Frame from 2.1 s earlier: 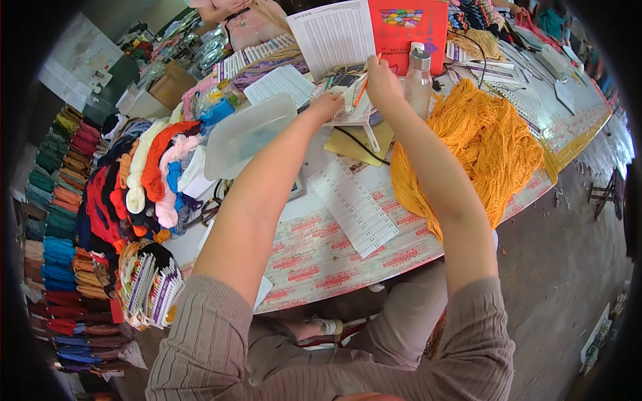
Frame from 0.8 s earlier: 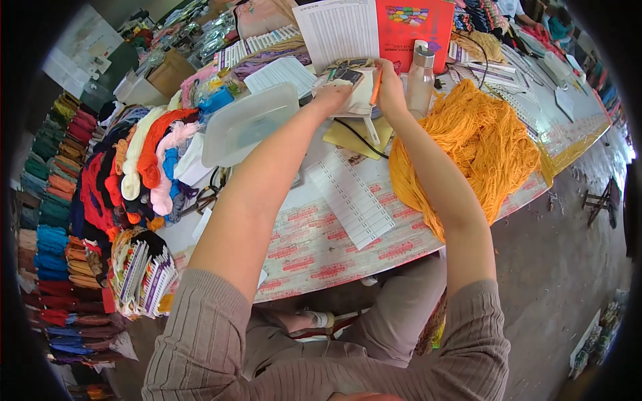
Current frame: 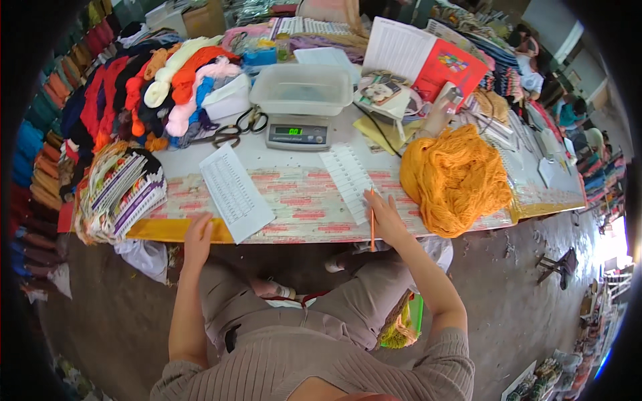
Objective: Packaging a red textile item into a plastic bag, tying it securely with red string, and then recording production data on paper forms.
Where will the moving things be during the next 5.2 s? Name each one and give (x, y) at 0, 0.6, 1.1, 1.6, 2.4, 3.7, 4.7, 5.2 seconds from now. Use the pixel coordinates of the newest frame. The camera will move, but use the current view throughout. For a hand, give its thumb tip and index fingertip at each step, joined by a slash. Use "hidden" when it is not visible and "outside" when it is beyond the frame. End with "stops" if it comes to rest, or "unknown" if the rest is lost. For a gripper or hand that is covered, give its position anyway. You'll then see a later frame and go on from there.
digital scale: (298, 130) (298, 130) (298, 130) (302, 133) (288, 193) stops
clear plastic tub: (302, 89) (302, 89) (302, 89) (303, 91) (281, 136) stops
white sheet of sticker labels: (349, 182) (349, 182) (349, 182) (349, 182) (349, 182) (297, 271) (289, 272) (270, 261)
printed paper form: (236, 193) (236, 193) (198, 195) (191, 190) (191, 190) (192, 191) (198, 153) (204, 168)
left hand: (209, 225)/(209, 216) (215, 225)/(212, 214) (194, 225)/(194, 211) (264, 153)/(257, 139) (262, 222)/(253, 204) (200, 230)/(195, 219) (193, 173)/(190, 158) (217, 261)/(244, 260)
right hand: (367, 213)/(369, 195) (408, 115)/(416, 124) (409, 105)/(418, 112) (325, 135)/(334, 126) (323, 210)/(335, 187) (306, 274)/(313, 249) (291, 290)/(289, 272) (272, 274)/(274, 253)

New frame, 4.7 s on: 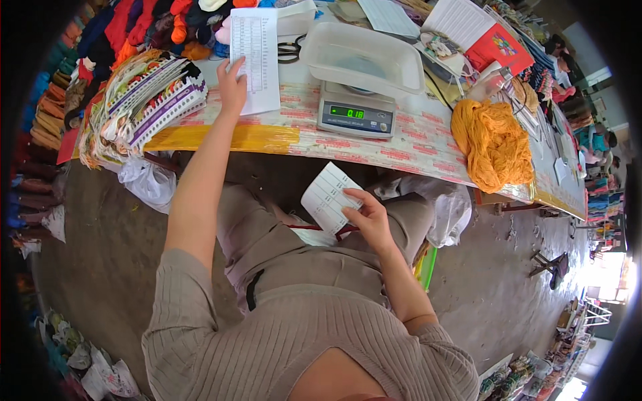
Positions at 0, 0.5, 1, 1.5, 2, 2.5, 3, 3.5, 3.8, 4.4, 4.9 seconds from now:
white sheet of sticker labels: (331, 198) (317, 180) (312, 178) (302, 188) (272, 182) (255, 171) (248, 165) (250, 166) (240, 161) (242, 178) (192, 199)
printed paper form: (254, 61) (256, 77) stops
left hand: (242, 81)/(245, 63) (266, 170)/(294, 174) (269, 201)/(254, 161) (252, 194)/(254, 179) (222, 178)/(223, 178) (203, 159)/(207, 161) (200, 145)/(202, 159) (197, 143)/(209, 148) (188, 175)/(203, 169) (234, 190)/(242, 185) (187, 216)/(179, 193)
right hand: (345, 211)/(346, 191) (336, 187)/(339, 166) (353, 184)/(362, 169) (353, 197)/(351, 177) (325, 177)/(327, 178) (298, 164)/(297, 169) (290, 154)/(287, 166) (299, 156)/(289, 174) (274, 149)/(270, 153) (207, 113)/(193, 134) (202, 137)/(197, 147)

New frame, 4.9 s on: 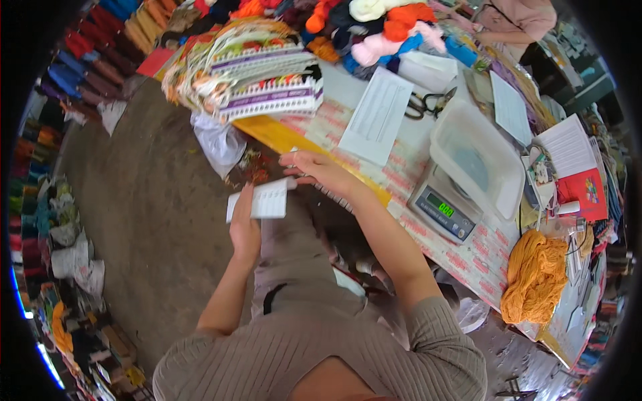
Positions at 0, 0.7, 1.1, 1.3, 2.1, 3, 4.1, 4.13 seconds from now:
white sheet of sticker labels: (261, 200) (371, 251) (404, 280) (407, 280) (417, 250) (396, 240) (345, 244) (345, 245)
left hand: (248, 214)/(251, 189) (310, 207)/(316, 191) (377, 255)/(388, 230) (382, 252)/(384, 246) (390, 210)/(378, 221) (384, 238)/(384, 235) (293, 235)/(294, 231) (294, 235)/(295, 231)
right hand: (301, 154)/(289, 155) (410, 282)/(415, 265) (432, 309)/(437, 298) (438, 306)/(438, 302) (457, 266)/(451, 270) (405, 262)/(408, 234) (414, 253)/(389, 231) (416, 253)/(391, 231)

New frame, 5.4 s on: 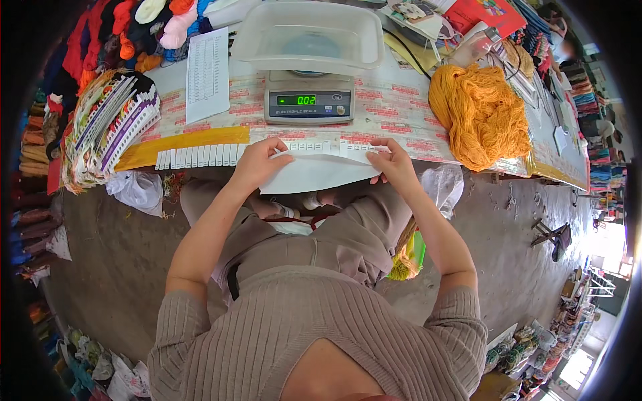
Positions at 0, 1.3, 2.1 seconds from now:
right hand: (370, 156)/(371, 145) (358, 165)/(352, 153) (344, 181)/(333, 150)

